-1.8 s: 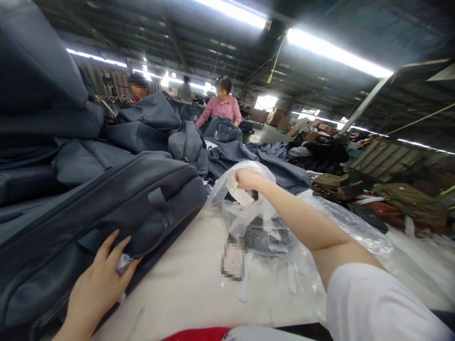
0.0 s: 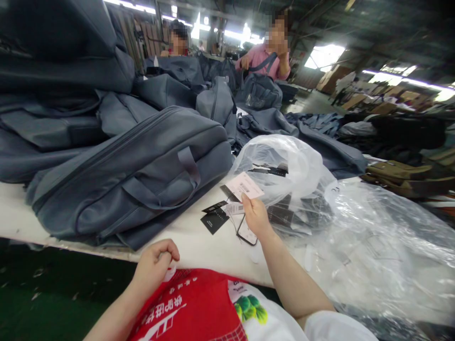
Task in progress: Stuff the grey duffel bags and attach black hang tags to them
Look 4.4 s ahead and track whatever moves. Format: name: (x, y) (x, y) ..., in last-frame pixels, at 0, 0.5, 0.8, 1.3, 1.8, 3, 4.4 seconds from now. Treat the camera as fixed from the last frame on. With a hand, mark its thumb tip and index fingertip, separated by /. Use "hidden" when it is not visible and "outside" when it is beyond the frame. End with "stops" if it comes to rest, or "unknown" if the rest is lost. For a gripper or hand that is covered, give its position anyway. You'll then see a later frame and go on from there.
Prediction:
black and white hang tag set: (240, 189) (218, 209) (205, 219) (201, 230) (194, 247) (193, 258) (190, 245)
crumpled white cloth: (169, 271) (182, 238) (189, 219) (177, 240) (164, 264) (166, 274) (177, 266)
left hand: (170, 255)/(177, 261) (204, 222)/(206, 220) (203, 222)/(202, 205) (196, 215)/(196, 214) (194, 239)/(194, 239) (194, 251)/(192, 250) (188, 228)/(186, 228)
right hand: (242, 195)/(235, 193) (227, 208)/(217, 213) (210, 218)/(209, 223) (206, 242)/(201, 233) (217, 245)/(203, 217) (200, 244)/(194, 240) (193, 205)/(195, 210)

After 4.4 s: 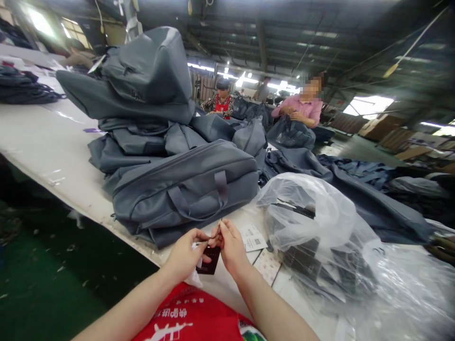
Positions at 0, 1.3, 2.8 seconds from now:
black and white hang tag set: (209, 258) (200, 265) (147, 206)
crumpled white cloth: (194, 275) (187, 277) (141, 197)
left hand: (210, 242)/(207, 241) (199, 244)/(197, 242) (164, 177)/(163, 185)
right hand: (220, 221)/(220, 226) (210, 227)/(209, 233) (171, 180)/(166, 172)

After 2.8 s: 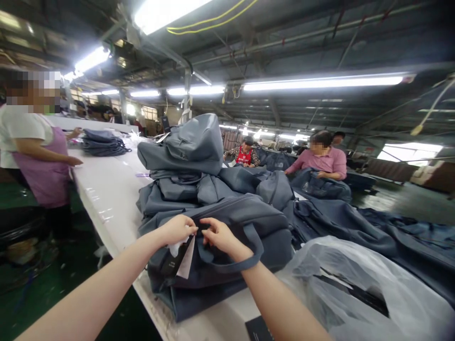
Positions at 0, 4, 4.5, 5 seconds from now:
black and white hang tag set: (178, 259) hidden hidden (207, 287)
crumpled white cloth: (175, 247) hidden hidden (179, 274)

